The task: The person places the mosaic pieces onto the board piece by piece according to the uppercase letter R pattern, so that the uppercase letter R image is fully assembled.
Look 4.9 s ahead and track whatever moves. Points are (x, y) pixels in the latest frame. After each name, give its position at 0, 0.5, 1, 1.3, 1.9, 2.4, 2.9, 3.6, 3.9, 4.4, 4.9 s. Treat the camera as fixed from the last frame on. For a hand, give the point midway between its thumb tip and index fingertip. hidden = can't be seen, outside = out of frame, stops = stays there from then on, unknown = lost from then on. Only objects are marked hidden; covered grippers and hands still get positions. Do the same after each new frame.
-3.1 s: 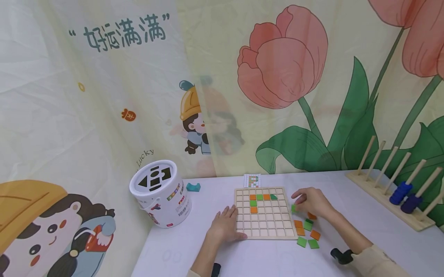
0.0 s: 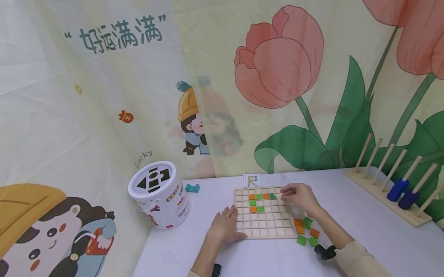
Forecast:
orange square tile: (311, 214) (311, 214) (311, 214) (310, 214) (310, 215) (310, 215) (305, 212) (279, 207) (270, 208) stops
right hand: (281, 196) (298, 197) (310, 205) (310, 211) (310, 210) (309, 213) (304, 207) (277, 201) (269, 202) (266, 204) (276, 202)

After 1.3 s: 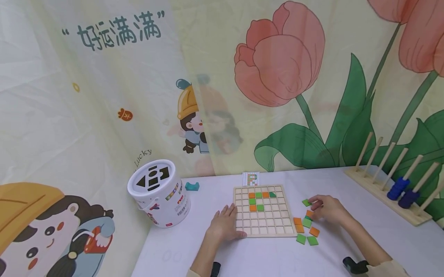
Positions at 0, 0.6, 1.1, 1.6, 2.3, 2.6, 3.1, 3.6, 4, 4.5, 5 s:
orange square tile: (310, 213) (309, 213) (310, 214) (305, 210) (278, 206) (270, 207) stops
right hand: (310, 210) (310, 208) (309, 211) (303, 206) (277, 200) (269, 201) (266, 203) (275, 201) (286, 205) (295, 217) (305, 220)

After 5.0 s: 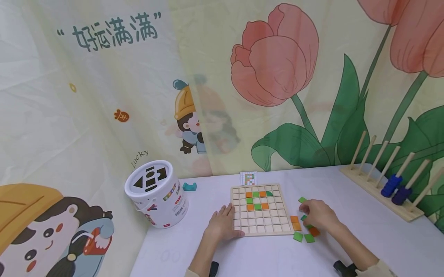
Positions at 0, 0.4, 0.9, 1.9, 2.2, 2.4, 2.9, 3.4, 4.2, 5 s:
dark green corner tile: (304, 218) (301, 218) (294, 211) (271, 206) stops
light green square tile: (302, 200) (302, 200) (302, 200) (302, 200) (302, 200) (302, 200) hidden hidden (302, 200) (283, 197)
right hand: (302, 218) (300, 218) (291, 207) (271, 200) (271, 201) (271, 201) (274, 200) (291, 194) (304, 201) (284, 192)

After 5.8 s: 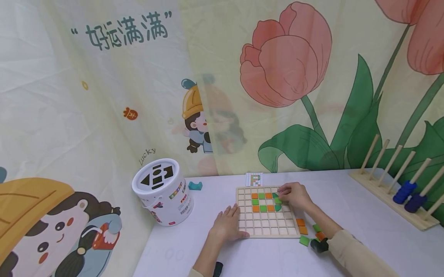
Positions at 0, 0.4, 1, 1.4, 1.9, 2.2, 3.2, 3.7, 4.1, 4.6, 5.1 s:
light green square tile: (317, 228) (317, 228) (317, 228) (317, 228) (317, 228) (317, 228) (317, 229) (300, 220) (286, 216) (272, 214) (263, 215)
right hand: (278, 196) (276, 196) (283, 196) (289, 198) (296, 207) (302, 217) (313, 225) (299, 215) (285, 210) (271, 209) (262, 210)

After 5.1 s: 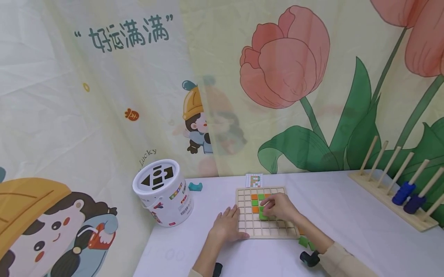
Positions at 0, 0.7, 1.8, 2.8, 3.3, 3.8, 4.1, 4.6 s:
orange square tile: (300, 223) (300, 223) (300, 223) (300, 222) (287, 215) (272, 213) (267, 215) (264, 216)
right hand: (261, 211) (255, 212) (279, 207) (297, 219) (284, 210) (272, 208) (266, 209) (262, 212)

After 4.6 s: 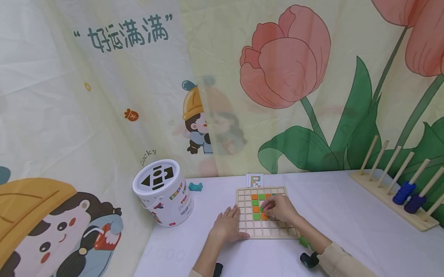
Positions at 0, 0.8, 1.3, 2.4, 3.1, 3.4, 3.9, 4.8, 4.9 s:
orange square tile: (304, 232) (304, 232) (304, 232) (305, 233) (294, 226) (281, 224) (266, 223) (257, 224) (258, 225)
right hand: (262, 212) (269, 211) (280, 210) (303, 233) (291, 222) (279, 221) (263, 219) (257, 221) (257, 221)

